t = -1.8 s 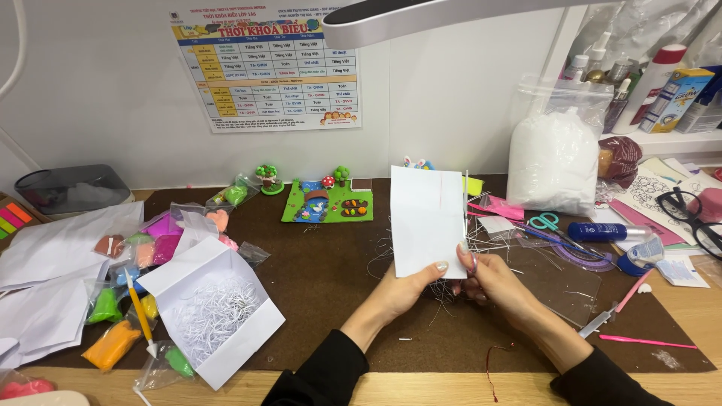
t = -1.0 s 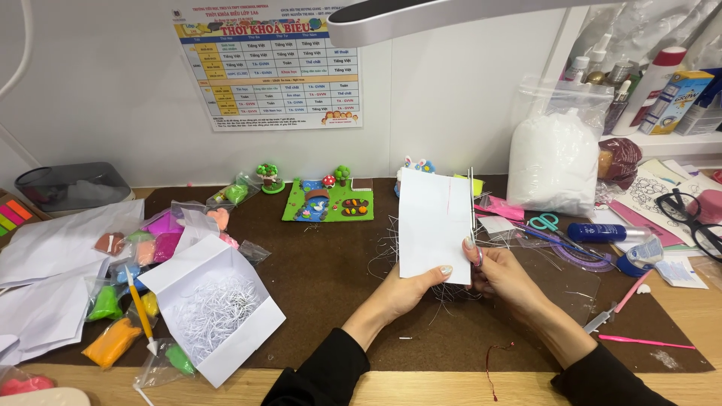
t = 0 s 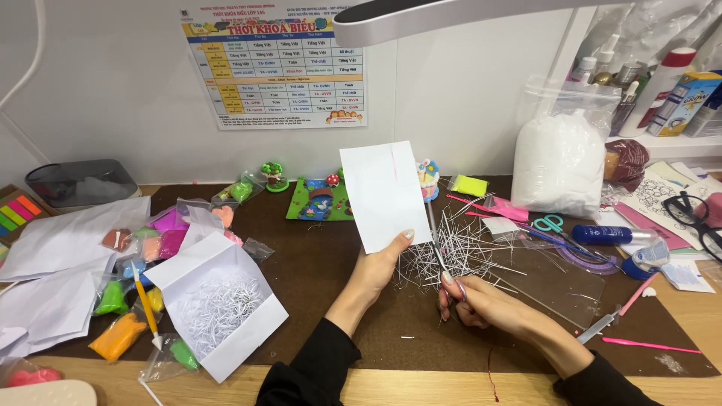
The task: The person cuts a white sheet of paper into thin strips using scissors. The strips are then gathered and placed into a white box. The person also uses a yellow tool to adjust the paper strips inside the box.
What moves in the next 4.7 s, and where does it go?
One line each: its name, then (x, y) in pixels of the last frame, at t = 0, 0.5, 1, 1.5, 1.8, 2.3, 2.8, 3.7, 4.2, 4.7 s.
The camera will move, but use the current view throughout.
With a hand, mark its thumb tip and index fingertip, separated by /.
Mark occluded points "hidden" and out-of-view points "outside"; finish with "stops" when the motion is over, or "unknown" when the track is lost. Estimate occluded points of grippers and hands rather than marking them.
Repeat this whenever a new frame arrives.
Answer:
white paper sheet: (384, 195) (385, 196) (381, 196) (400, 203) (391, 199) (395, 202) (407, 207) (430, 221) (437, 227) (445, 233)
pink-handled scissors: (439, 259) (438, 258) (437, 260) (445, 251) (443, 253) (442, 255) (449, 251) (467, 239) (473, 233) (483, 228)
left hand: (411, 234)/(404, 213) (412, 235)/(405, 216) (409, 233)/(402, 216) (423, 243)/(419, 224) (416, 237)/(409, 220) (419, 241)/(415, 223) (428, 247)/(426, 229) (460, 262)/(451, 252) (468, 270)/(458, 256) (468, 274)/(457, 260)
right hand: (441, 276)/(445, 309) (439, 275)/(443, 307) (435, 279)/(450, 312) (443, 266)/(449, 304) (444, 269)/(449, 307) (442, 272)/(446, 307) (445, 264)/(449, 299) (454, 251)/(455, 285) (459, 245)/(460, 277) (472, 237)/(472, 268)

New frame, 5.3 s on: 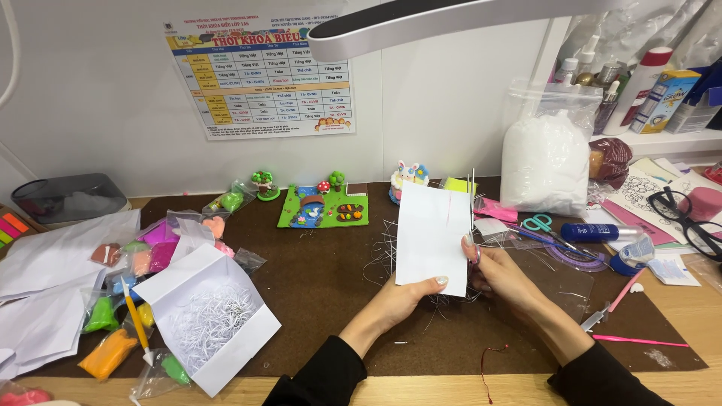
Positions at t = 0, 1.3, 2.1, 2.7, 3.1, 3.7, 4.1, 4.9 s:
white paper sheet: (433, 238) (285, 222) (242, 247) stops
pink-handled scissors: (472, 231) (487, 225) (411, 265) (325, 274) (310, 291) stops
left hand: (462, 281)/(454, 264) (321, 233)/(325, 231) (425, 269)/(426, 274) (321, 269)/(319, 283) (318, 285)/(302, 295) (397, 265)/(373, 242) (400, 252)/(390, 244) (375, 247)/(367, 244)
right hand: (462, 242)/(466, 272) (496, 247)/(520, 264) (420, 306)/(438, 310) (466, 217)/(449, 210) (437, 191)/(437, 190) (469, 213)/(472, 219) (461, 197)/(458, 199) (501, 213)/(485, 210)

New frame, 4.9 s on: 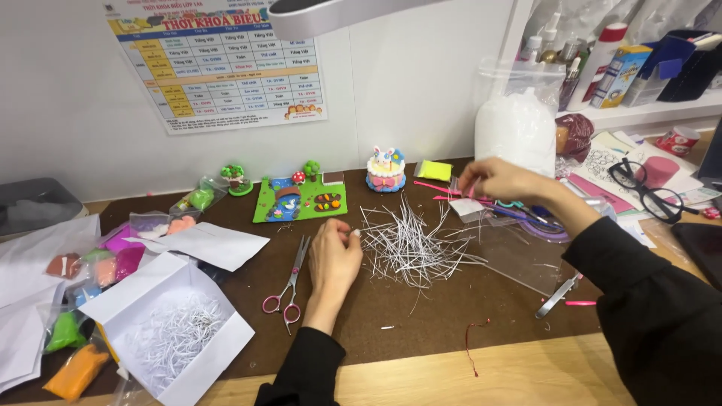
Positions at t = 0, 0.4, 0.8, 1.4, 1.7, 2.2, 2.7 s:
left hand: (355, 234)/(347, 232) (374, 237)/(366, 231) (366, 235)/(360, 227) (362, 235)/(361, 234) stops
right hand: (476, 192)/(460, 191) (397, 207)/(397, 226) (485, 247)/(475, 250) (559, 260)/(559, 261) (562, 228)/(555, 231) (494, 226)/(494, 220) (454, 218)/(454, 219)

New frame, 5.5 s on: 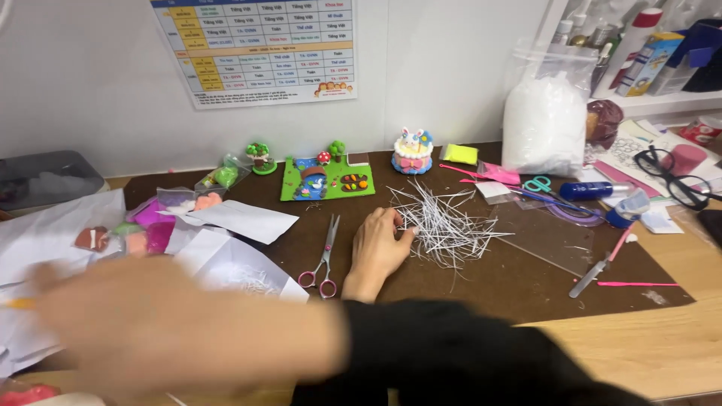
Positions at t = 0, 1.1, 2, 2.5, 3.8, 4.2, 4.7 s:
white paper box: (239, 271) (239, 271) (239, 271) (239, 271) (236, 299) (261, 226) (440, 185)
yellow sculpting tool: (23, 303) (474, 229) (521, 185) (489, 199) (388, 223) (446, 213) (513, 189)
pile of thin white paper strips: (442, 226) (450, 240) (423, 230) (452, 238) (433, 248) (475, 267) (475, 267)
left hand: (406, 229)/(400, 228) (442, 253)/(444, 219) (464, 200)/(463, 204) (426, 208)/(426, 207) (243, 366)/(231, 343) (279, 293)/(273, 296) (463, 215)/(458, 208)
right hand: (125, 301)/(44, 274) (499, 228)/(479, 228) (544, 191)/(532, 184) (504, 202)/(491, 206) (385, 248)/(398, 229) (462, 265)/(446, 206) (506, 206)/(501, 201)

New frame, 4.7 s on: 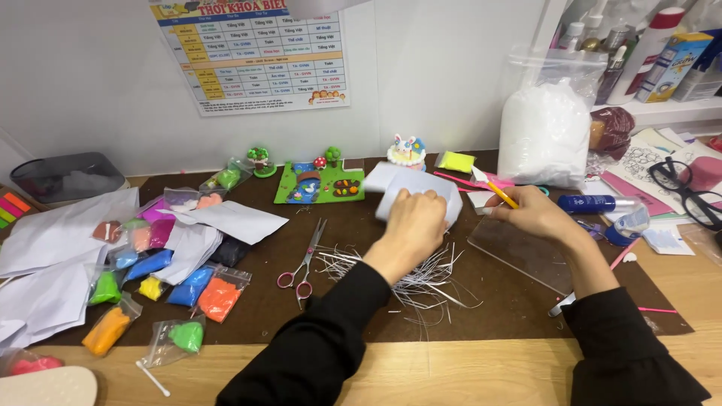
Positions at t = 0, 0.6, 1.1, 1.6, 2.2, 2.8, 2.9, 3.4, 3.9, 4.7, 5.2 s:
white paper box: (413, 192) (399, 202) (399, 198) stops
yellow sculpting tool: (505, 197) (467, 211) (470, 206) (435, 186) (440, 219) (437, 225) (434, 225) (466, 208) (469, 200) (475, 194) (478, 193)
pile of thin white paper strips: (412, 277) (412, 277) (412, 277) (412, 277) (403, 281) (402, 275) (402, 275) (405, 265) (400, 264) (396, 271) (396, 271)
left hand: (441, 223)/(437, 215) (397, 231)/(398, 217) (383, 222)/(386, 213) (378, 245)/(375, 244) (403, 264)/(403, 265) (399, 253)/(401, 253) (398, 252)/(401, 254) (389, 243)/(392, 247) (386, 244)/(389, 245) (387, 235)/(385, 219) (403, 248)/(396, 239)
right hand: (490, 215)/(488, 210) (454, 230)/(456, 226) (464, 224)/(465, 227) (425, 204)/(419, 199) (423, 243)/(424, 238) (420, 251)/(415, 240) (414, 247)/(410, 242) (454, 234)/(458, 235) (444, 222)/(434, 208) (441, 203)/(437, 203) (445, 199)/(441, 197)

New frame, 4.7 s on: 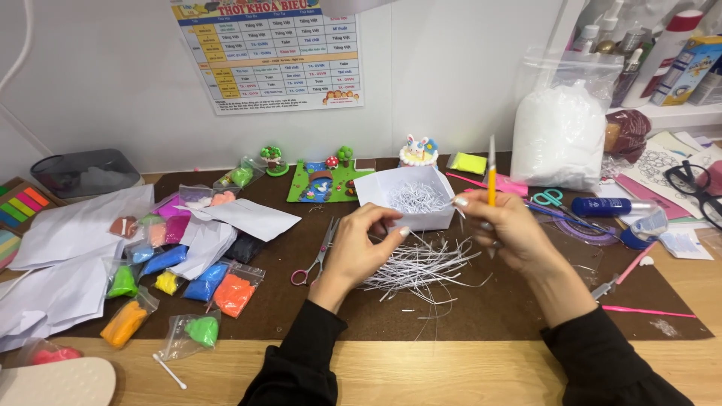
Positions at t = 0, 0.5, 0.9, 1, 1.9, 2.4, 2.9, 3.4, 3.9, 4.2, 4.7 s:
yellow sculpting tool: (492, 194) (495, 193) (462, 211) (465, 208) (451, 232) (464, 233) (490, 232) (476, 232) (486, 224) stops
left hand: (404, 234)/(402, 218) (419, 247)/(411, 239) (432, 233)/(428, 217) (429, 228)/(430, 222) (413, 220)/(419, 218) (416, 221)/(423, 221) (410, 217)/(414, 215) (408, 212)/(411, 210) (416, 219)/(420, 217) stops
right hand: (458, 203)/(453, 204) (462, 199)/(457, 197) (429, 217)/(422, 213) (429, 216)/(423, 214) (443, 216)/(419, 210) (453, 219)/(435, 193) (474, 205)/(457, 186) (459, 204)/(442, 188) (455, 206)/(451, 201) (454, 206)/(453, 207) (454, 210)/(454, 211)

